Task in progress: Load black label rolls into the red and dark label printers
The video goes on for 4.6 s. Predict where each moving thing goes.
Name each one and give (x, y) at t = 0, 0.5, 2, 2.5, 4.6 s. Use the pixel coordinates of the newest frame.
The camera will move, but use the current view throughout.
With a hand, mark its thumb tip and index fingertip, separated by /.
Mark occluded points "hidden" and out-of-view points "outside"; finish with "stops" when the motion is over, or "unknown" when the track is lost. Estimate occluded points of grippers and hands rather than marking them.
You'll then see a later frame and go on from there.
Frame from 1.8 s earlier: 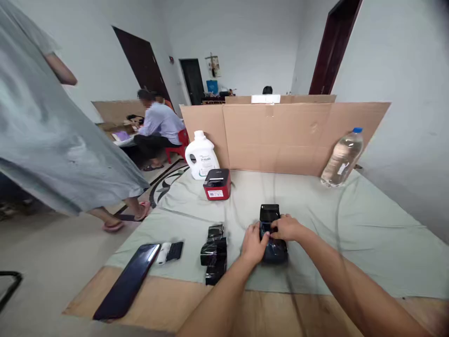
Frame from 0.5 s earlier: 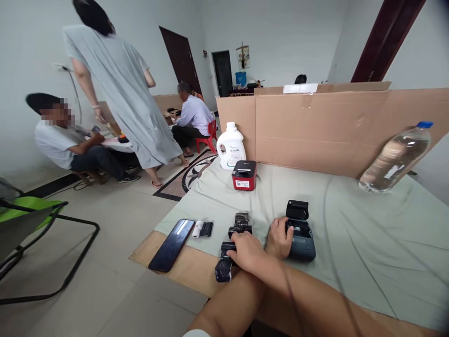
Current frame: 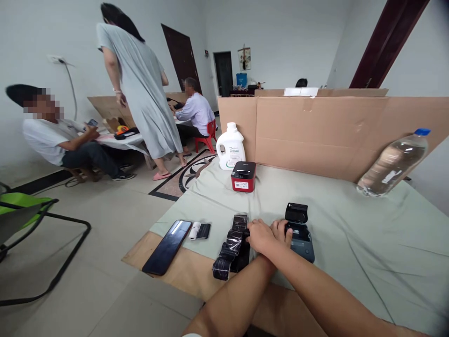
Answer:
black label roll: (244, 248) (300, 248) (299, 241) stops
right hand: (247, 239)/(246, 232) (306, 237)/(297, 230) (306, 232)/(305, 226) (304, 232)/(302, 227) (320, 229)/(313, 223)

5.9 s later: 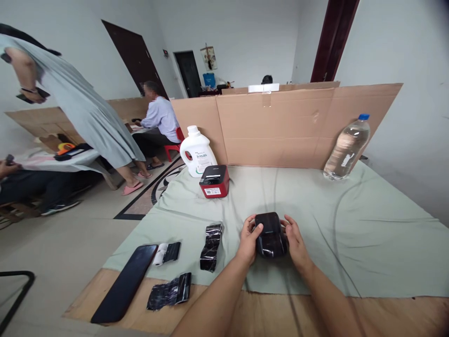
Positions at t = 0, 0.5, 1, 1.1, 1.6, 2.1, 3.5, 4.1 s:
dark blue-black label printer: (270, 236) (277, 221) (339, 192) stops
red label printer: (214, 182) (214, 182) (214, 182) (214, 182) (214, 182) (221, 182) (281, 224) (281, 225)
left hand: (261, 224)/(256, 217) (261, 226)/(255, 222) (268, 238)/(269, 235) (268, 238)/(269, 236) (209, 184)/(213, 185) (210, 180)/(214, 178) (264, 228)/(269, 203) (265, 228)/(264, 201)
right hand: (285, 227)/(283, 217) (275, 232)/(288, 212) (327, 193)/(353, 190) (327, 192)/(358, 190) (239, 188)/(245, 181) (224, 189)/(227, 180) (289, 236)/(292, 222) (291, 235)/(299, 217)

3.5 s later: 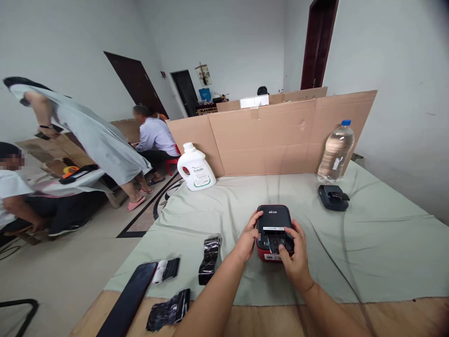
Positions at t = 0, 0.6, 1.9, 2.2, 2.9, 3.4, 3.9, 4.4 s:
black label roll: (210, 259) (210, 259) (210, 259) (210, 259) (218, 264) (277, 235) (276, 236) (276, 240)
black label roll: hidden hidden (261, 233) (187, 264) (195, 258) stops
left hand: (258, 238)/(263, 212) (260, 238)/(258, 211) (250, 225)/(247, 214) (192, 251)/(198, 242) (223, 253)/(229, 242) (280, 232)/(283, 222) (279, 226)/(281, 221) (257, 207)/(255, 195)
right hand: (283, 245)/(285, 230) (285, 244)/(291, 225) (296, 237)/(292, 224) (296, 237)/(292, 224) (295, 237)/(291, 224) (295, 237)/(291, 225) (295, 237)/(291, 224) (287, 244)/(281, 240)

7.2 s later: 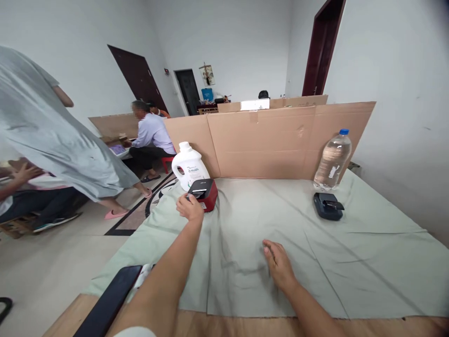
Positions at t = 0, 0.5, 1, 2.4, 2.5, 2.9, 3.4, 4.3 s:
dark blue-black label printer: (328, 206) (328, 206) (319, 205) (262, 243) (262, 242) (262, 244) (265, 253) (258, 256)
left hand: (191, 196)/(192, 193) (244, 235)/(249, 237) (254, 238)/(256, 239) (251, 235)/(251, 224) (251, 235)/(252, 224) (251, 236)/(252, 225) (254, 237)/(257, 230) (249, 236)/(249, 240)
right hand: (265, 247)/(262, 242) (292, 212)/(297, 203) (313, 209)/(325, 201) (266, 238)/(273, 223) (266, 238)/(272, 223) (266, 243)/(271, 225) (277, 232)/(277, 235) (270, 236)/(269, 247)

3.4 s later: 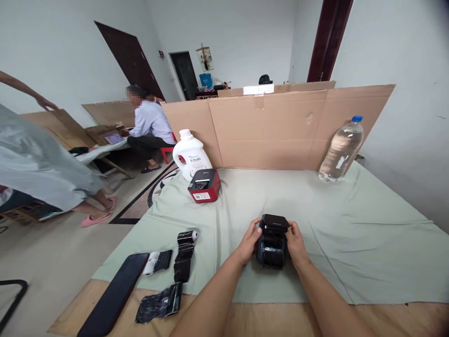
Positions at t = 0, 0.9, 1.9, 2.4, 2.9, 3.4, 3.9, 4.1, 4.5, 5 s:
dark blue-black label printer: (272, 242) (265, 245) (267, 245) (267, 246) (267, 246) (266, 247) (267, 247) (267, 250) (266, 248) (266, 246)
black label roll: (272, 246) (272, 246) (269, 249) (270, 250) (271, 250) (269, 249) (270, 249) (270, 245) (229, 283) (207, 282)
left hand: (261, 227)/(263, 220) (255, 226)/(255, 229) (267, 244)/(264, 237) (268, 245)/(262, 235) (268, 246)/(263, 236) (267, 248)/(263, 237) (267, 249)/(263, 239) (267, 237)/(265, 232) (232, 269)/(229, 258) (185, 245)/(190, 240)
right hand: (283, 223)/(283, 226) (276, 226)/(275, 237) (277, 226)/(276, 235) (277, 226)/(276, 235) (277, 226)/(276, 235) (277, 226)/(276, 236) (277, 227)/(275, 235) (276, 227)/(273, 231) stops

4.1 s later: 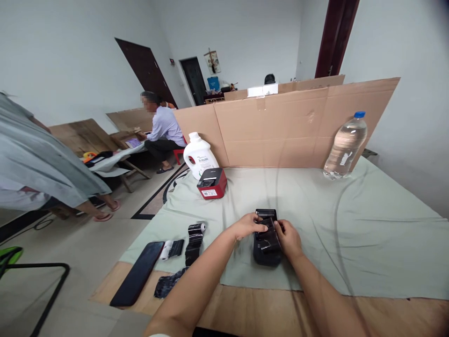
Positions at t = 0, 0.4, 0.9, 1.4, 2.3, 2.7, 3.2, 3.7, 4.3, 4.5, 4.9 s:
black label roll: (266, 233) (229, 262) (211, 259) stops
white roll with black tail: (172, 248) (172, 248) (172, 248) (174, 250) (270, 240) (270, 234) stops
left hand: (268, 230)/(266, 226) (235, 256)/(233, 247) (195, 235)/(199, 231) (174, 250)/(175, 236) (273, 252)/(273, 236) (269, 239)/(271, 228) (269, 236)/(272, 233) (272, 250)/(272, 243) (272, 250)/(271, 242) (271, 241)/(270, 242) (271, 245)/(271, 251)
right hand: (277, 221)/(275, 225) (277, 222)/(276, 226) (277, 222)/(276, 226) (277, 223)/(277, 227) (277, 222)/(275, 227) (277, 222)/(275, 227) (277, 222)/(275, 224) (278, 221)/(278, 218) (279, 220)/(276, 214) (279, 220)/(276, 213) (282, 219)/(277, 210)

